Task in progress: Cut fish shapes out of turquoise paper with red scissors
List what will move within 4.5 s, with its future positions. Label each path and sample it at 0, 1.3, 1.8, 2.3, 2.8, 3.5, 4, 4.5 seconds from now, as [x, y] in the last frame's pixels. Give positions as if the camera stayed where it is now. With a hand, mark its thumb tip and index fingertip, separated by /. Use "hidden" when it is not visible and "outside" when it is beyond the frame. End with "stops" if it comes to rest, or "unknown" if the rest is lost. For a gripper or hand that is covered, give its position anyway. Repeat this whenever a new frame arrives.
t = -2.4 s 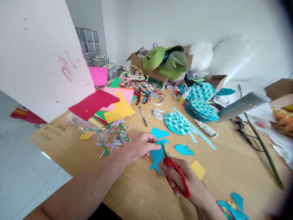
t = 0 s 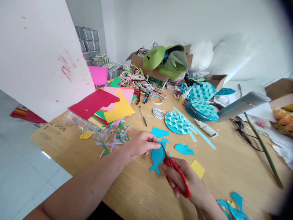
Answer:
red scissors: [174, 169] [173, 170] [173, 170] [174, 170] [174, 170] [175, 164] [177, 162] [175, 163]
turquoise paper fish: [157, 156] [156, 157] [156, 158] [156, 158] [156, 157] [157, 143] [159, 134] [157, 130]
left hand: [165, 146]/[157, 147] [163, 148]/[157, 149] [162, 149]/[157, 150] [164, 149]/[157, 150] [164, 148]/[158, 148] [165, 144]/[160, 144] [160, 136]/[157, 136] [159, 129]/[152, 131]
right hand: [156, 166]/[168, 177] [156, 167]/[169, 179] [157, 166]/[169, 181] [157, 167]/[171, 180] [158, 166]/[171, 179] [159, 157]/[167, 168] [163, 154]/[169, 166] [163, 152]/[162, 167]

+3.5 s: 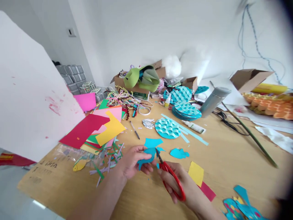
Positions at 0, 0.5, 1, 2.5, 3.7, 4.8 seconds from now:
turquoise paper fish: [148, 156] [149, 146] [146, 143] [147, 145] stops
left hand: [154, 155]/[152, 155] [150, 148]/[148, 148] [146, 141]/[142, 145] [153, 151]/[152, 154] [156, 152]/[155, 156] [156, 153]/[156, 156]
right hand: [152, 170]/[163, 180] [155, 166]/[164, 177] [154, 164]/[158, 179] [158, 162]/[154, 179] stops

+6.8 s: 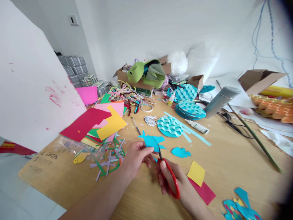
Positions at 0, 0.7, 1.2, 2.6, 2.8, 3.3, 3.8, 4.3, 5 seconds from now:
red scissors: [166, 170] [166, 171] [166, 177] [166, 179] stops
left hand: [157, 148]/[155, 150] [156, 147]/[153, 150] [152, 147]/[148, 149] [152, 152]/[147, 153] stops
right hand: [159, 160]/[157, 175] [158, 160]/[156, 175] [158, 165]/[156, 181] [156, 170]/[158, 186] [155, 171]/[158, 186] [156, 170]/[158, 187] [156, 171]/[158, 187] [154, 172]/[159, 187] [155, 170]/[157, 187]

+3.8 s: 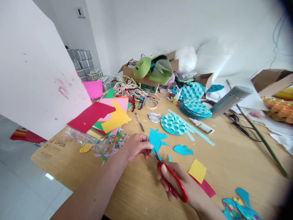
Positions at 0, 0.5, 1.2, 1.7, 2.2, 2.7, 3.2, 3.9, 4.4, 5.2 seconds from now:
red scissors: [168, 174] [168, 174] [168, 174] [169, 173] [170, 172] [168, 174] [168, 173] [167, 174] [167, 174] [180, 159]
left hand: [155, 147]/[151, 148] [155, 147]/[150, 148] [155, 147]/[150, 148] [156, 146]/[151, 148] [158, 146]/[151, 146] [156, 143]/[151, 146] [157, 144]/[150, 148] [157, 144]/[150, 148] [157, 144]/[150, 148] [153, 137]/[149, 142]
right hand: [159, 164]/[159, 179] [156, 165]/[160, 180] [158, 163]/[158, 179] [156, 164]/[161, 179] [157, 164]/[162, 179] [156, 166]/[161, 180] [156, 166]/[160, 180] [155, 165]/[159, 180] [156, 165]/[160, 181] [164, 154]/[168, 160]

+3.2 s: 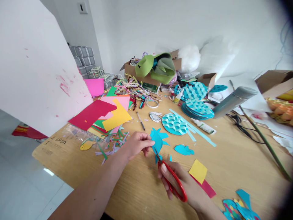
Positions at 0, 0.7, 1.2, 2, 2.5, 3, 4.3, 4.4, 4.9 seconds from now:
red scissors: [168, 173] [168, 173] [168, 173] [181, 159] [181, 159] [179, 159] [179, 159] [177, 159] [173, 161]
turquoise paper fish: [157, 141] [156, 141] [156, 142] [154, 136] [162, 145] [161, 145] [163, 147] [162, 145] [156, 139]
left hand: [158, 143]/[151, 147] [158, 144]/[151, 147] [158, 144]/[151, 147] [155, 137]/[150, 141] [162, 145]/[156, 150] [161, 144]/[155, 150] [163, 147]/[158, 152] [161, 144]/[156, 149] [156, 139]/[152, 144]
right hand: [157, 165]/[160, 180] [156, 164]/[160, 179] [157, 164]/[160, 181] [165, 153]/[169, 160] [164, 154]/[169, 155] [162, 156]/[167, 155] [164, 161]/[168, 157] [164, 162]/[167, 157] [158, 159]/[164, 162]

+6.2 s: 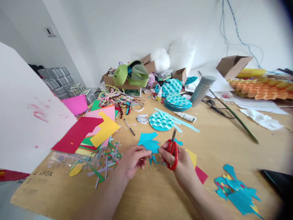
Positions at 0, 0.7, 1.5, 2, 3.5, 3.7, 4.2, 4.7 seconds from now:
red scissors: [172, 150] [175, 148] [166, 154] [169, 151] [193, 138] [188, 137] [162, 156] [154, 151]
turquoise paper fish: [152, 147] [154, 149] [148, 149] [148, 147] [173, 144] stops
left hand: [154, 152]/[150, 157] [159, 155]/[157, 158] [152, 147]/[150, 148] [151, 147]/[150, 146] [142, 140]/[140, 138] [146, 151]/[151, 150] [148, 158]/[153, 162] [136, 138]/[136, 137]
right hand: [158, 148]/[164, 149] [161, 145]/[165, 147] [151, 155]/[157, 153] [155, 150]/[161, 150] [181, 137]/[185, 139] [181, 137]/[184, 138] [156, 160]/[160, 155] [149, 152]/[153, 150]

